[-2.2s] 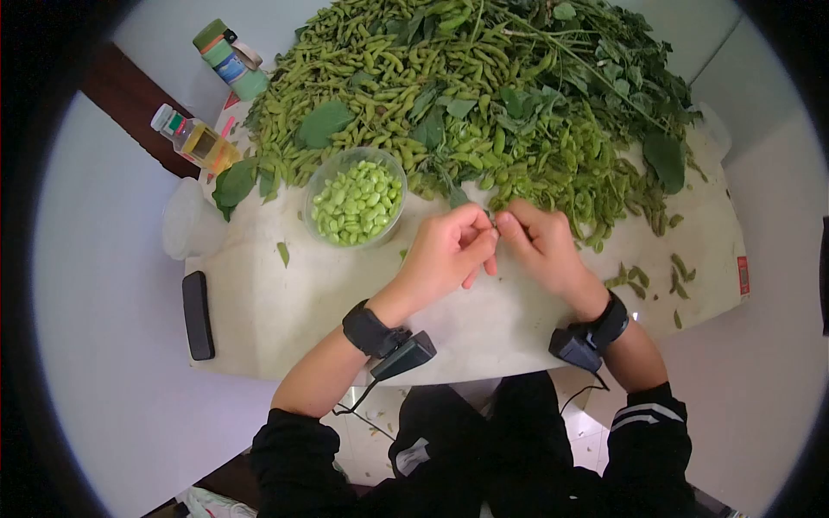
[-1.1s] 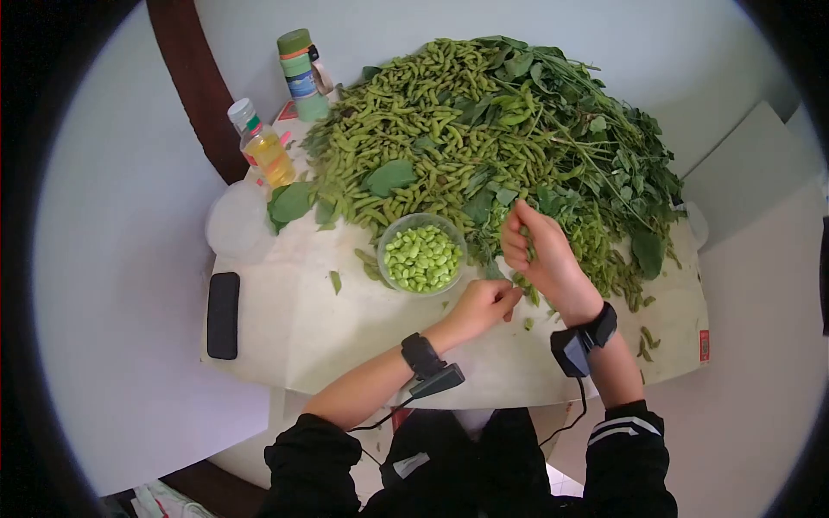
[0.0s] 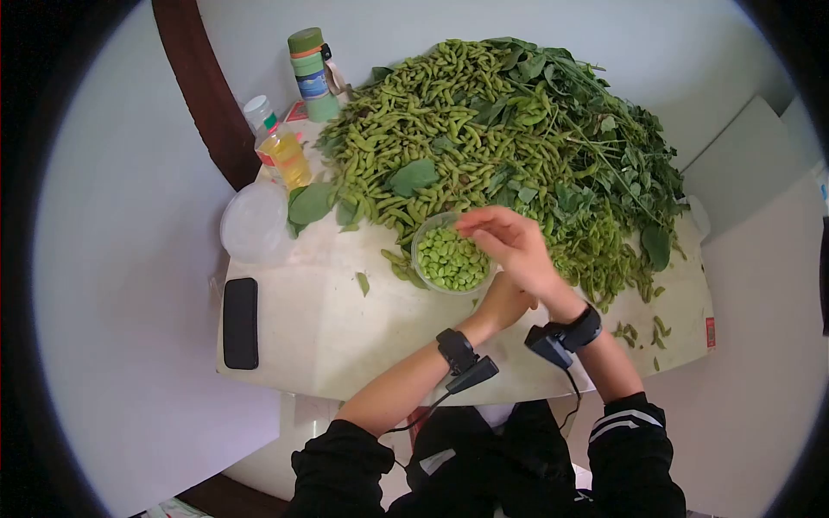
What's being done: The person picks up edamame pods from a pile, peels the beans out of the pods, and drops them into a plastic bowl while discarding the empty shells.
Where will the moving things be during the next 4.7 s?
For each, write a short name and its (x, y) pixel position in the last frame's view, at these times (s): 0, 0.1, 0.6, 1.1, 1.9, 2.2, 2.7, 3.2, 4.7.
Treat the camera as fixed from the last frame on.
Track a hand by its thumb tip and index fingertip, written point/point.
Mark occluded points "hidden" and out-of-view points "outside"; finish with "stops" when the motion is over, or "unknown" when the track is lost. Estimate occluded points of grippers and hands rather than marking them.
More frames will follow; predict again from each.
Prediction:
green edamame pod: hidden hidden hidden hidden (475, 176) (506, 166) (535, 267) (545, 273) (528, 279)
left hand: (541, 280)/(541, 288) (541, 280)/(536, 294) (542, 279)/(530, 296) (542, 278)/(532, 297) (541, 278)/(532, 297) (542, 276)/(530, 296) (535, 265)/(537, 264) (537, 267)/(536, 263) (542, 287)/(539, 286)
right hand: (477, 239)/(465, 216) (513, 225)/(503, 211) (556, 224)/(563, 223) (602, 202)/(611, 199) (484, 186)/(483, 174) (505, 168)/(506, 164) (546, 278)/(544, 285) (553, 264)/(552, 273) (545, 269)/(545, 282)

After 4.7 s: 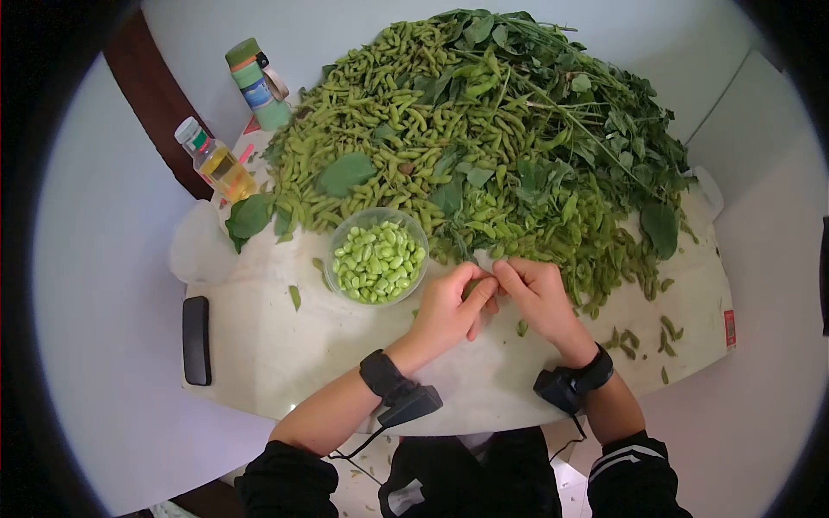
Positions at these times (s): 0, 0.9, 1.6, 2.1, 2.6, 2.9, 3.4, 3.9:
left hand: (493, 292)/(492, 292) (485, 283)/(480, 281) (484, 281)/(484, 295) (486, 270)/(492, 278) (487, 278)/(489, 288) (479, 267)/(481, 277) (485, 273)/(492, 284) (480, 267)/(483, 284)
right hand: (497, 269)/(504, 286) (492, 278)/(493, 287) (491, 282)/(493, 295) (498, 278)/(506, 283) (498, 299)/(501, 302) (528, 265)/(527, 267) (499, 280)/(494, 257) (493, 285)/(496, 264)

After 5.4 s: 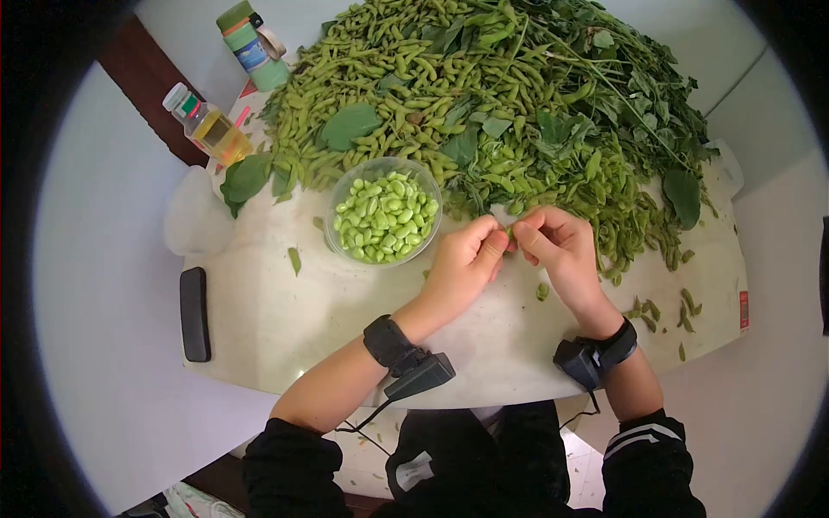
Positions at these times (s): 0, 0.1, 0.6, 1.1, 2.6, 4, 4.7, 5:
green edamame pod: (509, 233) (512, 233) (513, 232) (514, 244) (524, 248) (521, 243) stops
left hand: (509, 232)/(504, 251) (512, 234)/(507, 254) (513, 234)/(511, 248) (516, 239)/(512, 256) (526, 250)/(510, 269) (519, 240)/(514, 259) (514, 236)/(512, 252) (515, 238)/(516, 247)
right hand: (519, 227)/(514, 236) (522, 227)/(516, 231) (517, 242)/(522, 223) (515, 253)/(529, 242) (519, 264)/(531, 245) (518, 253)/(532, 236) stops

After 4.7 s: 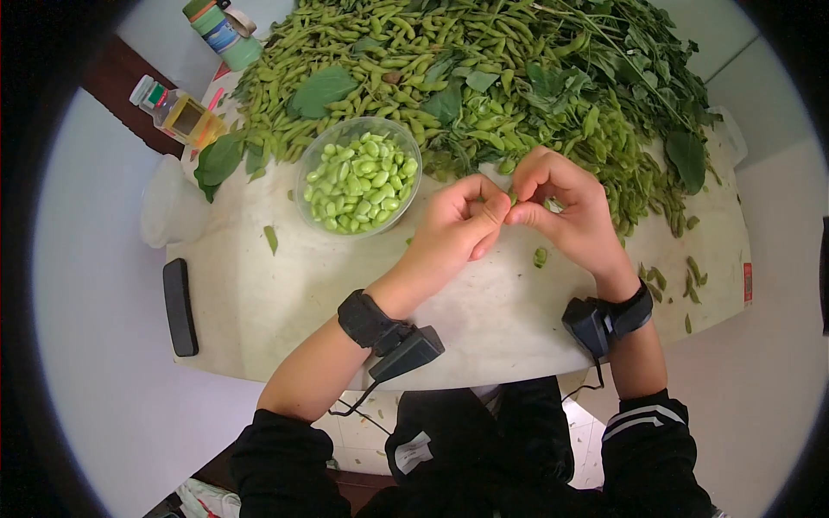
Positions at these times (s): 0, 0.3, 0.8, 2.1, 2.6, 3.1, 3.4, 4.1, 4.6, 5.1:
right hand: (506, 216)/(527, 198) (507, 213)/(526, 194) (509, 220)/(528, 209) (505, 218)/(523, 206) (509, 210)/(523, 197) (508, 209)/(523, 194) (511, 209)/(524, 197) (510, 211)/(527, 205) (513, 224)/(528, 208) (521, 231)/(533, 209)

